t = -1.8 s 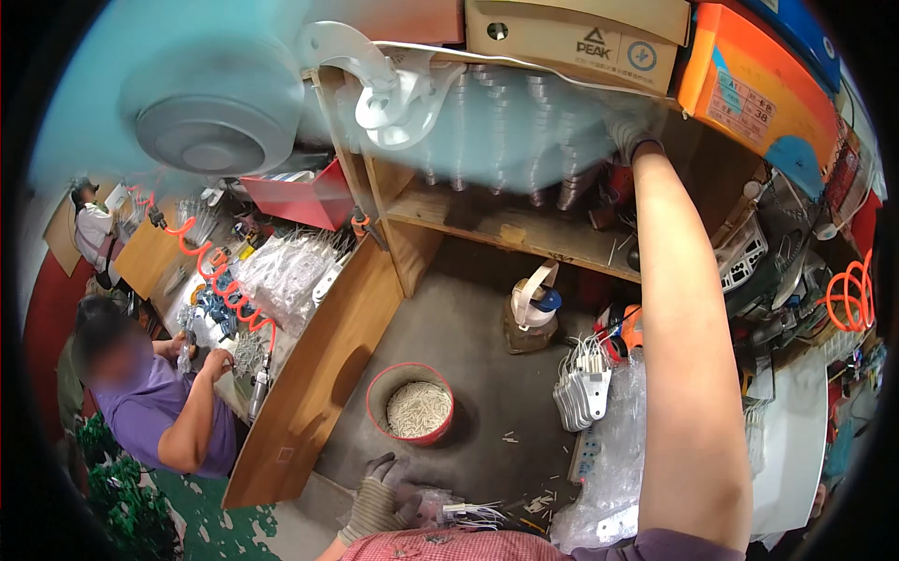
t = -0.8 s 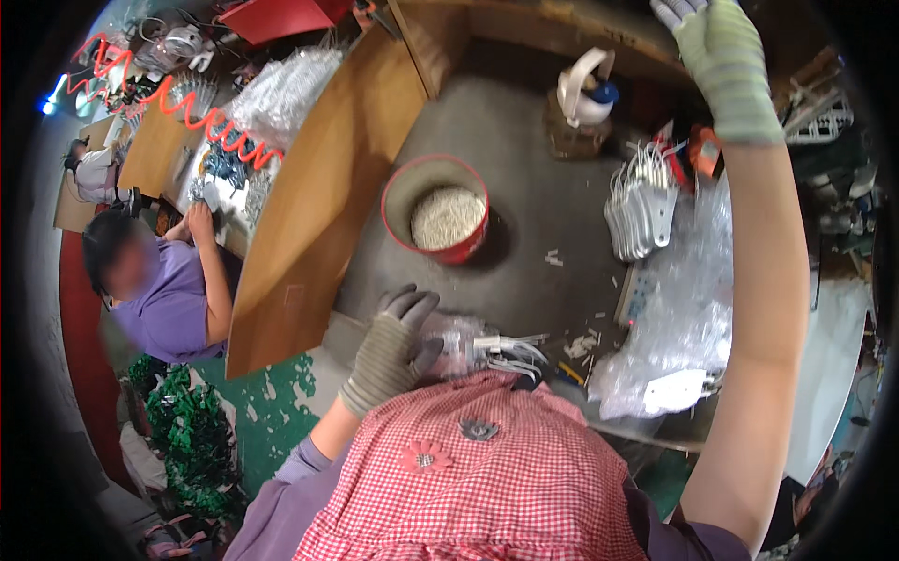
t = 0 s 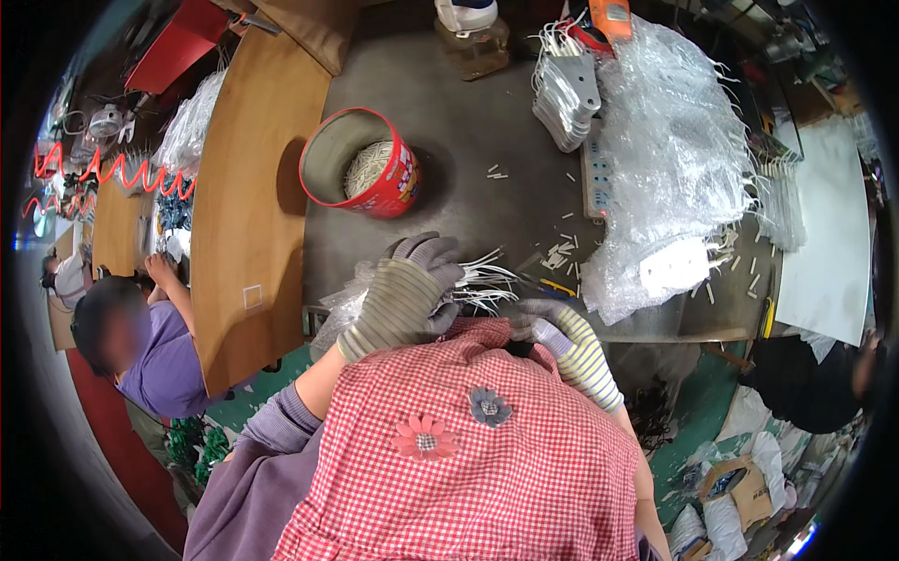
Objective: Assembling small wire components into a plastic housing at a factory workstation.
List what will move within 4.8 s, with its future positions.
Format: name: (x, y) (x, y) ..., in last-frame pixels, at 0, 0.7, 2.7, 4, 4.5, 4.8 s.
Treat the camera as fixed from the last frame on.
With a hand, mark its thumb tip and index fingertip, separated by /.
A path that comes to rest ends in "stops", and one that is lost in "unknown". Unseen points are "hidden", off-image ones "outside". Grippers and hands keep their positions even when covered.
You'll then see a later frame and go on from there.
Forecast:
small white wire sleeve: hidden hidden (530, 281) (546, 281) (544, 291) (516, 263)
left hand: (449, 308)/(458, 273) (442, 292)/(445, 280) (486, 291)/(480, 281) (414, 328)/(402, 257) (406, 327)/(382, 251) (413, 331)/(403, 241)
right hand: (537, 323)/(522, 307) (630, 291)/(640, 275) (532, 287)/(529, 276) (563, 275)/(556, 274) (560, 287)/(548, 289) (521, 264)/(522, 259)

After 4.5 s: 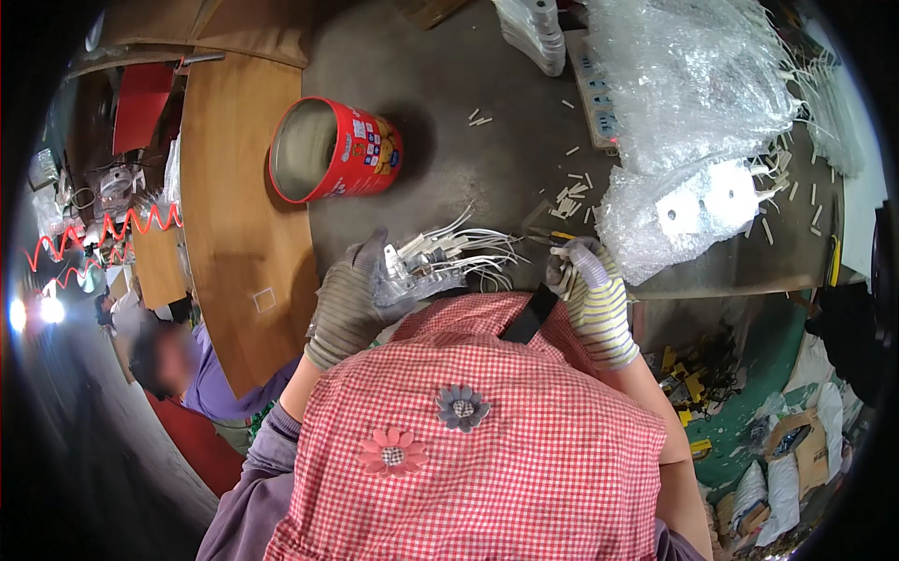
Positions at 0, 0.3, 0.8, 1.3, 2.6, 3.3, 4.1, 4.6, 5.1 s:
small white wire sleeve: (558, 251) (519, 222) hidden hidden hidden hidden hidden hidden hidden
left hand: (412, 310)/(376, 235) (415, 314)/(388, 222) (353, 120)/(335, 78) unknown
right hand: (575, 244)/(564, 248) (524, 224)/(527, 216) (411, 75)/(407, 26) unknown

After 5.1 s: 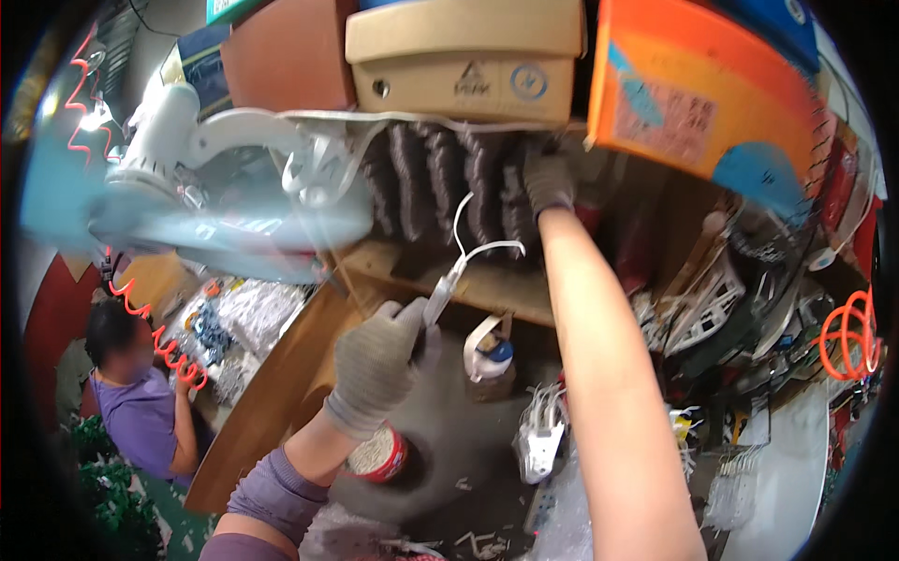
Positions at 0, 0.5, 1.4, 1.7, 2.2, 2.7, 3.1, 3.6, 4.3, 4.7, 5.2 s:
metal plate with white wires: (437, 303) (379, 479) (360, 539) (363, 543) (340, 538) (337, 535) (334, 535) (362, 545) outside outside (437, 536)
stack of grey metal plates: (517, 199) (523, 232) hidden hidden hidden hidden hidden hidden hidden hidden hidden
small white wire sleeve: hidden hidden hidden hidden outside outside outside (386, 560) outside outside (453, 522)
left hand: (433, 324)/(426, 306) (363, 493)/(369, 466) (342, 543)/(350, 534) (358, 558)/(360, 532) outside outside outside/(421, 551) (360, 560)/(374, 526) outside/(401, 538) outside/(410, 540) (438, 548)/(438, 498)
right hand: (529, 137)/(545, 146) (555, 190)/(564, 199) (479, 539)/(484, 537) (479, 535)/(486, 537) outside outside outside outside/(409, 560) outside outside outside

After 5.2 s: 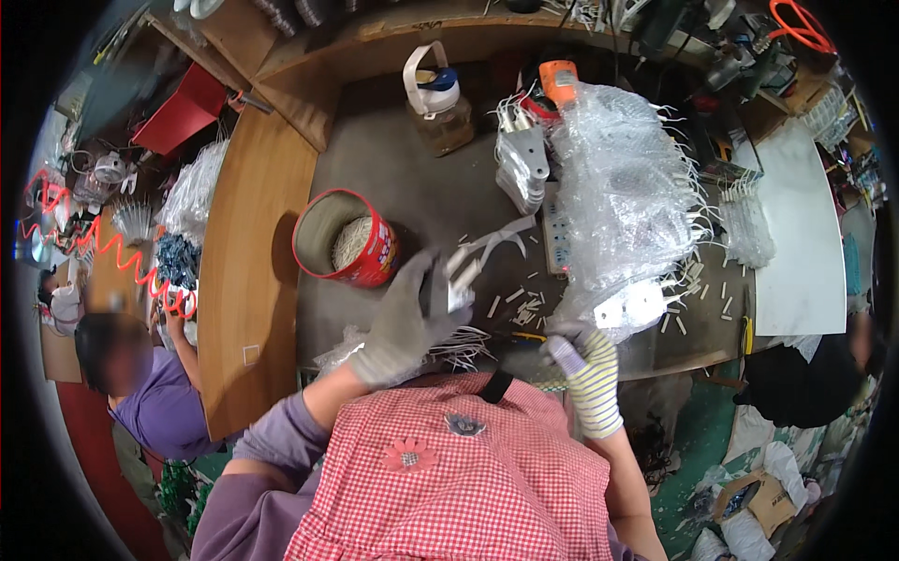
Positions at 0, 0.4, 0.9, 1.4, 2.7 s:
metal plate with white wires: (458, 288) (529, 138) (523, 148) stops
piece of clear bubble wrap: hidden hidden (395, 292) (378, 340) (341, 356)
left hand: (468, 313)/(439, 251) (543, 128)/(487, 102) (423, 232)/(421, 194) (385, 340)/(382, 312) (463, 354)/(460, 330)
right hand: (554, 341)/(551, 332) (515, 366)/(510, 356) (515, 361)/(515, 351) (501, 312)/(500, 304) (483, 346)/(483, 333)

